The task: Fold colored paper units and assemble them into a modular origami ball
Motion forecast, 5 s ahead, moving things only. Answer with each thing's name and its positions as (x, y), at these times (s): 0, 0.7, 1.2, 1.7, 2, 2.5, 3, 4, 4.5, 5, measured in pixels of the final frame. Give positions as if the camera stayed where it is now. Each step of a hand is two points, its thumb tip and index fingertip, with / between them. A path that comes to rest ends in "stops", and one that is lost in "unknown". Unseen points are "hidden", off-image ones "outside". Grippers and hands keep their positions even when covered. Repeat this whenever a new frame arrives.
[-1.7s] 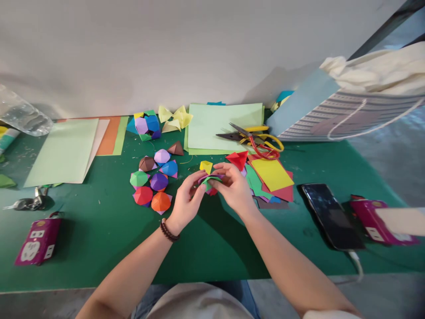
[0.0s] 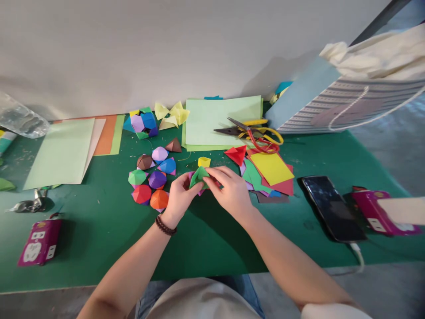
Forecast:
green folded paper unit: (199, 177) (204, 180) (214, 170) (210, 173) (208, 174) (207, 174) (212, 179) (210, 181) (206, 183) (204, 183)
purple folded paper unit: (195, 182) (196, 182) (202, 174) (199, 174) (200, 177) (200, 176) (202, 179) (200, 182) (200, 188) hidden
left hand: (204, 183)/(202, 178) (198, 176)/(202, 177) (204, 182)/(200, 167) (206, 186)/(201, 167) (209, 190)/(203, 170) (209, 187)/(202, 166) (207, 189)/(208, 176) (197, 173)/(204, 187) (202, 180)/(207, 188) (202, 183)/(208, 176)
right hand: (207, 177)/(201, 171) (211, 175)/(205, 171) (217, 167)/(221, 164) (213, 172)/(213, 169) (210, 174)/(209, 170) (210, 173)/(207, 168) (215, 173)/(211, 167) (211, 174)/(207, 170) (207, 178)/(202, 173) (206, 178)/(202, 166)

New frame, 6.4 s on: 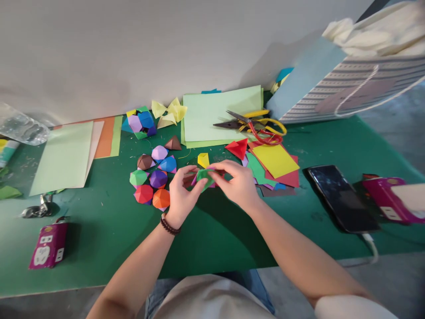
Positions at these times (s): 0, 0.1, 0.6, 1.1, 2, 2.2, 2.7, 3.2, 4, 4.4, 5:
green folded paper unit: (205, 179) (210, 176) (206, 179) (208, 172) (204, 180) (207, 182) (207, 181) (209, 179) (213, 163) (205, 168) (205, 171)
purple folded paper unit: (210, 181) (201, 174) (203, 171) (199, 172) (195, 181) (198, 185) (199, 184) (202, 182) (202, 174) (196, 174) (195, 176)
left hand: (204, 179)/(198, 169) (203, 179)/(199, 172) (195, 179)/(199, 181) (207, 180)/(198, 194) (195, 170)/(205, 171) (201, 174)/(205, 175) (201, 176)/(204, 174) (200, 182)/(194, 193) (204, 181)/(203, 167) (207, 183)/(201, 164) (209, 184)/(202, 167)
right hand: (210, 171)/(207, 170) (215, 168)/(211, 167) (215, 171)/(210, 169) (216, 168)/(217, 170) (212, 173)/(208, 174) (211, 173)/(207, 173) (213, 171)/(207, 170) (213, 169)/(207, 167) (219, 163)/(220, 162) (212, 170)/(209, 159) (212, 169)/(208, 162)

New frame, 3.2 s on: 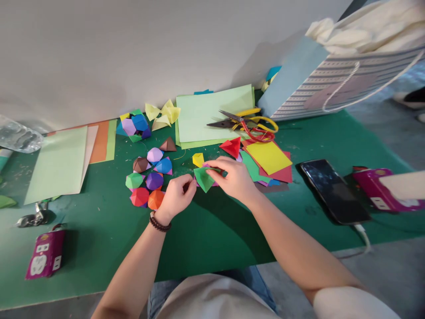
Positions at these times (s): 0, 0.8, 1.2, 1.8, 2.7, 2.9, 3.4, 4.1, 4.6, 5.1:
green folded paper unit: (204, 179) (207, 164) (200, 168) (200, 171) (199, 182) (198, 182) (200, 177) (201, 190) stops
purple folded paper unit: (197, 183) (197, 175) (191, 175) (191, 176) (206, 184) (207, 187) (206, 184) (210, 195) (212, 192) (213, 194)
left hand: (195, 183)/(190, 194) (199, 181)/(197, 167) (202, 184)/(196, 165) (204, 184)/(197, 167) (201, 186)/(198, 171) (199, 186)/(197, 174) (203, 183)/(201, 193) (198, 181)/(200, 183) stops
right hand: (208, 170)/(202, 167) (213, 163)/(214, 162) (207, 170)/(203, 160) (207, 170)/(202, 163) (202, 173)/(200, 171) (202, 175)/(200, 175) (205, 172)/(206, 174) (203, 181)/(204, 183) stops

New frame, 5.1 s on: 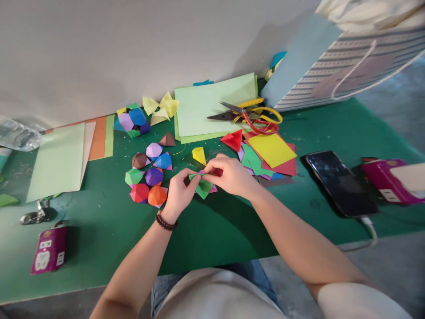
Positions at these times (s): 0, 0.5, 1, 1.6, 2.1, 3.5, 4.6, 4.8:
green folded paper unit: (203, 186) (201, 185) (203, 186) (203, 188) (201, 189) hidden (195, 147) (196, 157)
purple folded paper unit: (213, 189) (212, 188) (212, 188) (213, 190) hidden hidden (194, 132) (198, 140)
left hand: (199, 176)/(200, 179) (198, 176)/(198, 178) (198, 176)/(202, 177) (197, 174)/(199, 179) (196, 177)/(199, 178) (182, 146)/(192, 134) (196, 152)/(199, 128) (182, 142)/(188, 142)
right hand: (203, 176)/(204, 177) (200, 176)/(201, 181) (203, 174)/(202, 176) (201, 175)/(202, 179) (201, 176)/(203, 181) (193, 136)/(192, 146) (205, 130)/(195, 133) (197, 140)/(187, 142)

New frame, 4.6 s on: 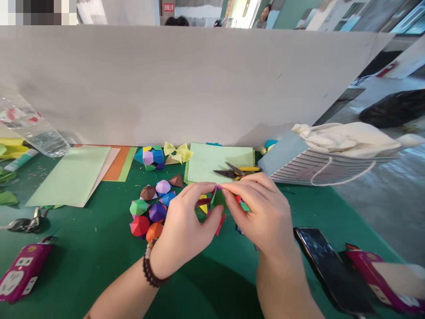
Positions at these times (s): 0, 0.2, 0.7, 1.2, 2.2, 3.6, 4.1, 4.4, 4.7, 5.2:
green folded paper unit: (216, 200) (214, 207) (213, 203) (218, 209) (218, 206) (220, 211) (218, 219) (217, 213) stops
purple folded paper unit: (216, 189) (218, 195) (222, 208) (226, 222) (218, 189) (224, 218) (229, 223) (216, 199) (217, 199) (226, 219)
left hand: (215, 204)/(221, 188) (207, 194)/(211, 194) (202, 197)/(205, 196) (207, 202)/(210, 208) (212, 194)/(213, 192) (212, 199)/(217, 206) (209, 201)/(216, 205) (207, 197)/(211, 199) stops
right hand: (225, 190)/(218, 190) (217, 194)/(209, 193) (217, 196)/(214, 190) (221, 195)/(218, 200) (221, 192)/(218, 191) (220, 202)/(215, 202) (219, 200)/(222, 208) (222, 197)/(218, 203) (224, 197)/(219, 204) (219, 197)/(219, 203)

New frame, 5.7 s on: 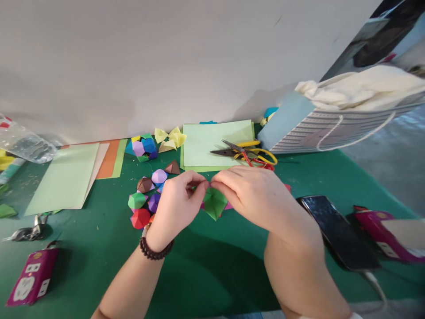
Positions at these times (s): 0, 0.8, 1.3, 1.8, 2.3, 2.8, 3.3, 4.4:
green folded paper unit: (214, 203) (222, 204) (227, 209) (231, 212) (223, 196) (221, 197) (210, 192) (220, 197)
purple folded paper unit: (227, 206) (211, 208) (216, 213) (221, 217) (219, 179) (215, 179) hidden (211, 178)
left hand: (206, 184)/(209, 188) (217, 188)/(218, 190) (223, 191)/(222, 194) (221, 196)/(224, 204) (216, 182)/(218, 183) (212, 183)/(216, 183) (200, 179)/(205, 184) (210, 182)/(214, 181)
right hand: (215, 183)/(218, 191) (223, 185)/(222, 193) (230, 189)/(228, 199) (233, 193)/(238, 207) (225, 180)/(221, 184) (222, 177)/(219, 182) (213, 176)/(210, 180) (219, 176)/(218, 180)

